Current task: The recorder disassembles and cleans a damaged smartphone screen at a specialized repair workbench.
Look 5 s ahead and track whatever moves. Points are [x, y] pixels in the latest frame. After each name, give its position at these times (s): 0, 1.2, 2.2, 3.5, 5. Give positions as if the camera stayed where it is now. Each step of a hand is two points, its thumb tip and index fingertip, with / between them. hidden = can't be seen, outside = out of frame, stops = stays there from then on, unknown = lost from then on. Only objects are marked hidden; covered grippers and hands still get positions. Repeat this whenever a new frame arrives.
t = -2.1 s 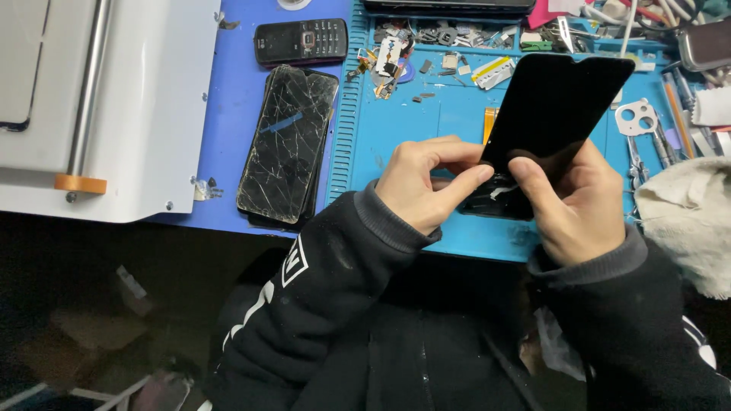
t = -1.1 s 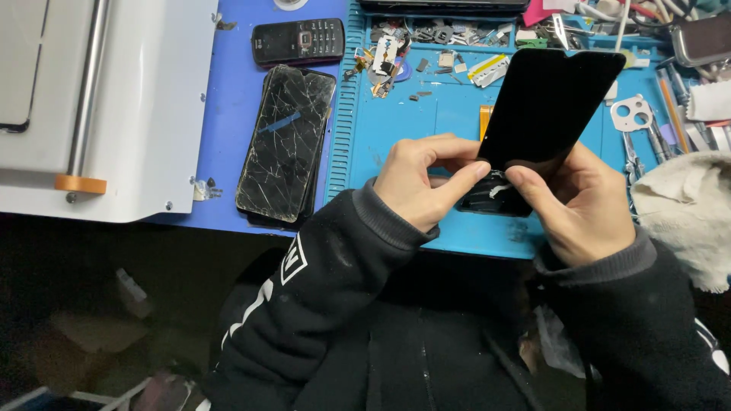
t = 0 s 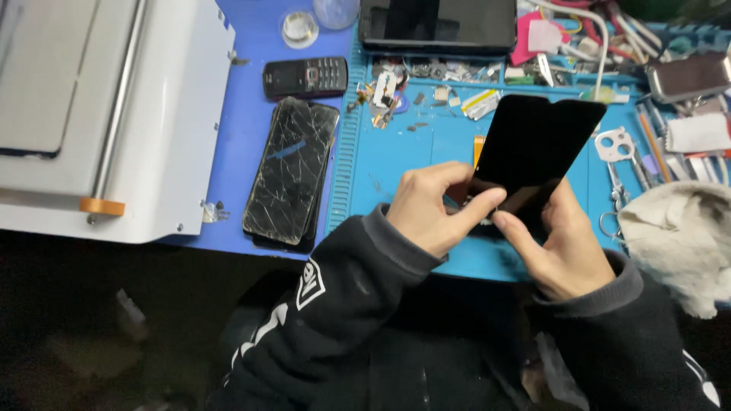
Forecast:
left hand: [499, 196]/[487, 187] [494, 216]/[495, 190] [497, 200]/[482, 202] [497, 220]/[489, 193] [486, 215]/[487, 191]
right hand: [502, 217]/[514, 171] [509, 208]/[519, 176] [501, 220]/[517, 176] [507, 209]/[523, 183] [501, 206]/[516, 180]

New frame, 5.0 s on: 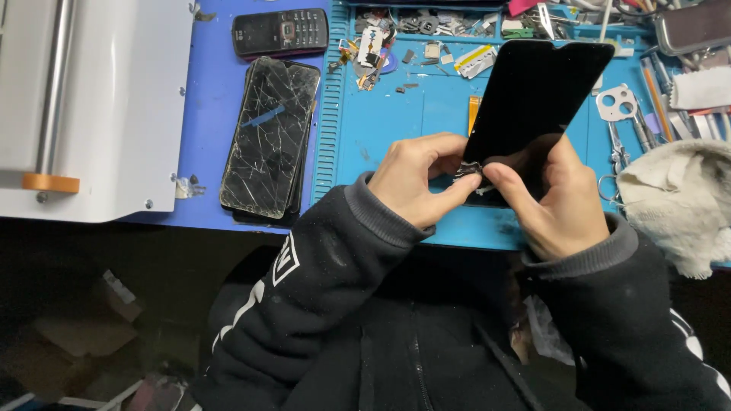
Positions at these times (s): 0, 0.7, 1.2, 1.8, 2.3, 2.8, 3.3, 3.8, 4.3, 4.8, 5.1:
left hand: [478, 180]/[480, 154] [473, 182]/[476, 158] [474, 171]/[470, 162] [476, 165]/[474, 161] [465, 183]/[478, 157] [464, 171]/[469, 152] [471, 160]/[476, 157] [475, 192]/[482, 164] [470, 184]/[476, 156] [469, 171]/[471, 163] [463, 185]/[477, 156]
right hand: [495, 170]/[511, 141] [495, 166]/[508, 142] [483, 189]/[506, 138] [479, 182]/[514, 131] [484, 168]/[520, 126] [490, 159]/[535, 106] [472, 173]/[521, 132] [475, 165]/[525, 125] [487, 163]/[523, 113] [465, 188]/[515, 136] [476, 165]/[523, 113]

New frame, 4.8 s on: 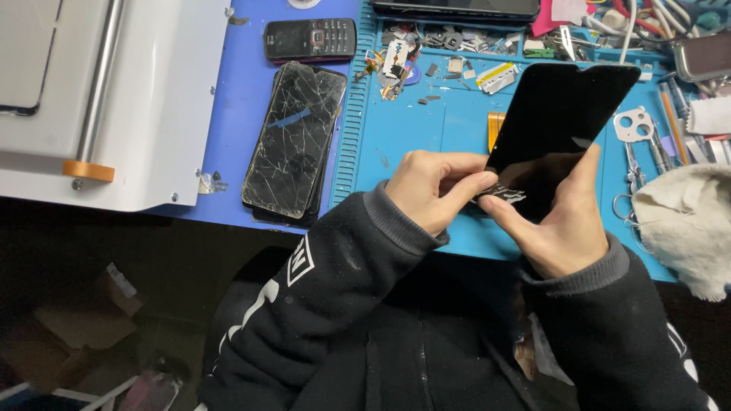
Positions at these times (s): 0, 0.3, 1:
left hand: [490, 182]/[491, 174] [484, 196]/[498, 167] [481, 196]/[497, 168]
right hand: [485, 199]/[539, 150] [497, 176]/[548, 128] [498, 180]/[549, 130]

